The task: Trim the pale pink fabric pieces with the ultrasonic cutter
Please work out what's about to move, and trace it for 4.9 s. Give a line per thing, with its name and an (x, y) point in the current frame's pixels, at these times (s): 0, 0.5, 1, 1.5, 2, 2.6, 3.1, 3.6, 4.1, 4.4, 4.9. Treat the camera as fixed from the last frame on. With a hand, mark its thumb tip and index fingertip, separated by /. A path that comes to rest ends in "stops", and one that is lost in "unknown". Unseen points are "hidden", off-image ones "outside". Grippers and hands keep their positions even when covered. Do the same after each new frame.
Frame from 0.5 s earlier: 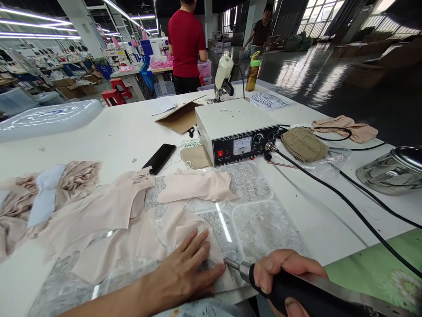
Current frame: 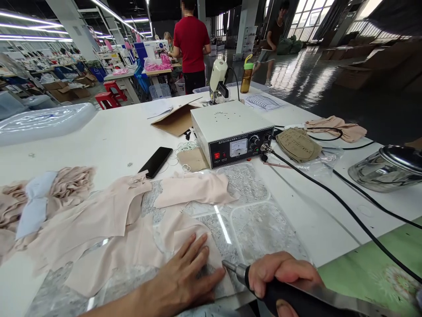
black handheld ultrasonic cutter: (316, 302) (300, 289) (311, 284) (304, 278) (287, 265) (269, 257) (270, 256) (312, 305) (382, 305) outside outside
pale pink fabric piece: (189, 242) (190, 246) (188, 241) (187, 241) (188, 243) (191, 245) (191, 245) (195, 251) (207, 249) (214, 262) (201, 266)
left hand: (214, 290)/(223, 270) (215, 292)/(222, 272) (215, 292)/(221, 272) (215, 293)/(222, 271) (216, 294)/(223, 271) (219, 304)/(221, 274) (218, 301)/(222, 273) (198, 244)/(212, 238) (209, 229)/(210, 229) (213, 248)/(218, 247) (231, 248)/(233, 256)
right hand: (282, 291)/(282, 285) (276, 277)/(277, 274) (267, 263)/(269, 258) (262, 261)/(266, 259) (259, 254)/(258, 248) (249, 244)/(253, 242) (249, 244)/(253, 242) (292, 297)/(283, 282) (331, 268)/(335, 259) (362, 310)/(355, 290) outside/(370, 309)

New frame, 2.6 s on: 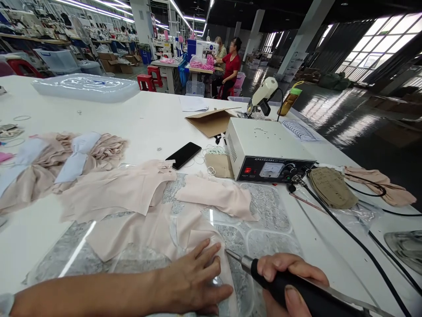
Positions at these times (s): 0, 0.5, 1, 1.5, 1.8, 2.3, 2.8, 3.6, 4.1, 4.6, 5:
black handheld ultrasonic cutter: (313, 298) (317, 298) outside outside outside outside outside outside outside outside hidden
pale pink fabric piece: (203, 247) (204, 247) (209, 255) (220, 257) (227, 273) (212, 271) (214, 268) (216, 269) (217, 269) (214, 271) (214, 275)
left hand: outside/(230, 288) (222, 314)/(231, 287) (213, 249)/(229, 249) (227, 238)/(225, 237) (230, 259)/(232, 260) (244, 266)/(245, 274) (244, 265)/(245, 272) (247, 268)/(239, 273) (247, 270)/(238, 271) (245, 269)/(238, 269) (245, 271)/(239, 273)
right hand: (288, 275)/(292, 274) (290, 275)/(293, 274) outside outside outside outside outside outside/(361, 302) outside outside outside

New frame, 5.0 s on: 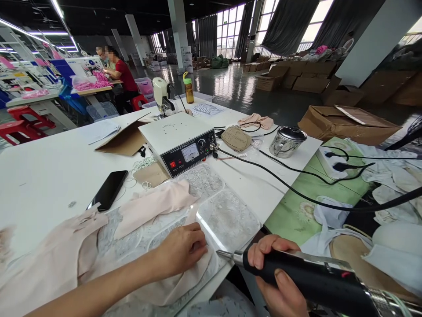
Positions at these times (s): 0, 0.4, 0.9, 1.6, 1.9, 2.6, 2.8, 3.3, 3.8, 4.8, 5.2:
black handheld ultrasonic cutter: (310, 277) (306, 274) (306, 273) (300, 275) (287, 269) (289, 269) (288, 269) (280, 266) (276, 267) (281, 272) (293, 274)
left hand: (203, 249)/(199, 254) (203, 248)/(200, 255) (203, 245)/(210, 253) (201, 250)/(210, 256) (201, 254)/(210, 257) (202, 257)/(209, 257) (203, 256)/(209, 257) (202, 256)/(207, 259) (204, 255)/(207, 258) (203, 256)/(210, 257) (201, 253)/(207, 255)
right hand: (282, 264)/(277, 252) (274, 260)/(270, 246) (274, 260)/(272, 248) (274, 262)/(270, 248) (273, 263)/(269, 250) (275, 263)/(272, 249) (274, 263)/(272, 249) (265, 262)/(262, 251) (257, 259)/(257, 255) stops

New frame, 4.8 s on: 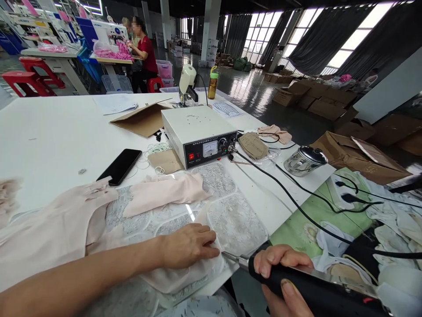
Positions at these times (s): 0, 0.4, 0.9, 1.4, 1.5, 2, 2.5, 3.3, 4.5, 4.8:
black handheld ultrasonic cutter: (313, 289) (324, 293) (329, 298) (322, 294) (318, 292) (307, 277) (287, 269) (284, 266) (311, 284) (311, 283)
pale pink fabric piece: (181, 270) (186, 270) (186, 267) (184, 266) (184, 266) (182, 270) (180, 271) (179, 269) (185, 259) (184, 258)
left hand: (209, 252)/(216, 254) (210, 249)/(215, 252) (203, 243)/(213, 249) (206, 245)/(212, 250) (206, 246)/(211, 249) (204, 248)/(205, 251) (204, 248)/(207, 251) (203, 245)/(203, 248) (203, 234)/(203, 239) (201, 231)/(203, 238)
right hand: (287, 274)/(284, 269) (285, 272)/(282, 267) (287, 271)/(285, 266) (282, 271)/(281, 268) (284, 272)/(283, 270) (290, 269)/(285, 264) (270, 258)/(270, 260) (263, 253)/(263, 251) (270, 261)/(271, 257) (269, 260)/(271, 256)

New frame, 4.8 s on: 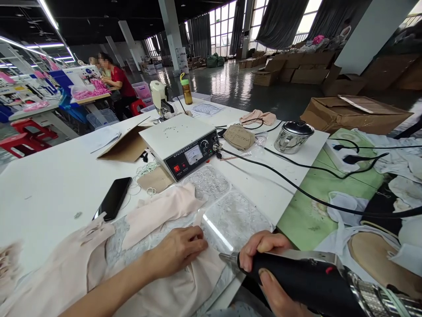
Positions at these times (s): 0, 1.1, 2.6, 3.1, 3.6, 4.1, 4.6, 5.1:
black handheld ultrasonic cutter: (307, 280) (308, 283) hidden (284, 277) (275, 266) (266, 266) (256, 257) (259, 254)
pale pink fabric piece: (188, 279) (191, 281) (191, 285) (192, 290) (191, 292) (192, 289) stops
left hand: (200, 245)/(206, 250) (204, 266)/(203, 261) (201, 264)/(209, 259) (202, 268)/(212, 262) (202, 271)/(209, 265) (200, 271)/(210, 263) stops

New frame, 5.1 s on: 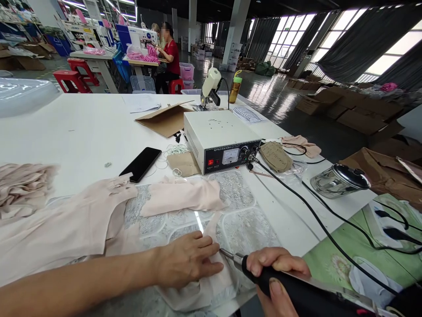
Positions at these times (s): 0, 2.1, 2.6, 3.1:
black handheld ultrasonic cutter: (309, 293) (310, 271) (308, 267) (309, 262)
right hand: (272, 272)/(276, 275) (270, 244)/(272, 235) (268, 241)/(271, 231) (268, 238)/(272, 228)

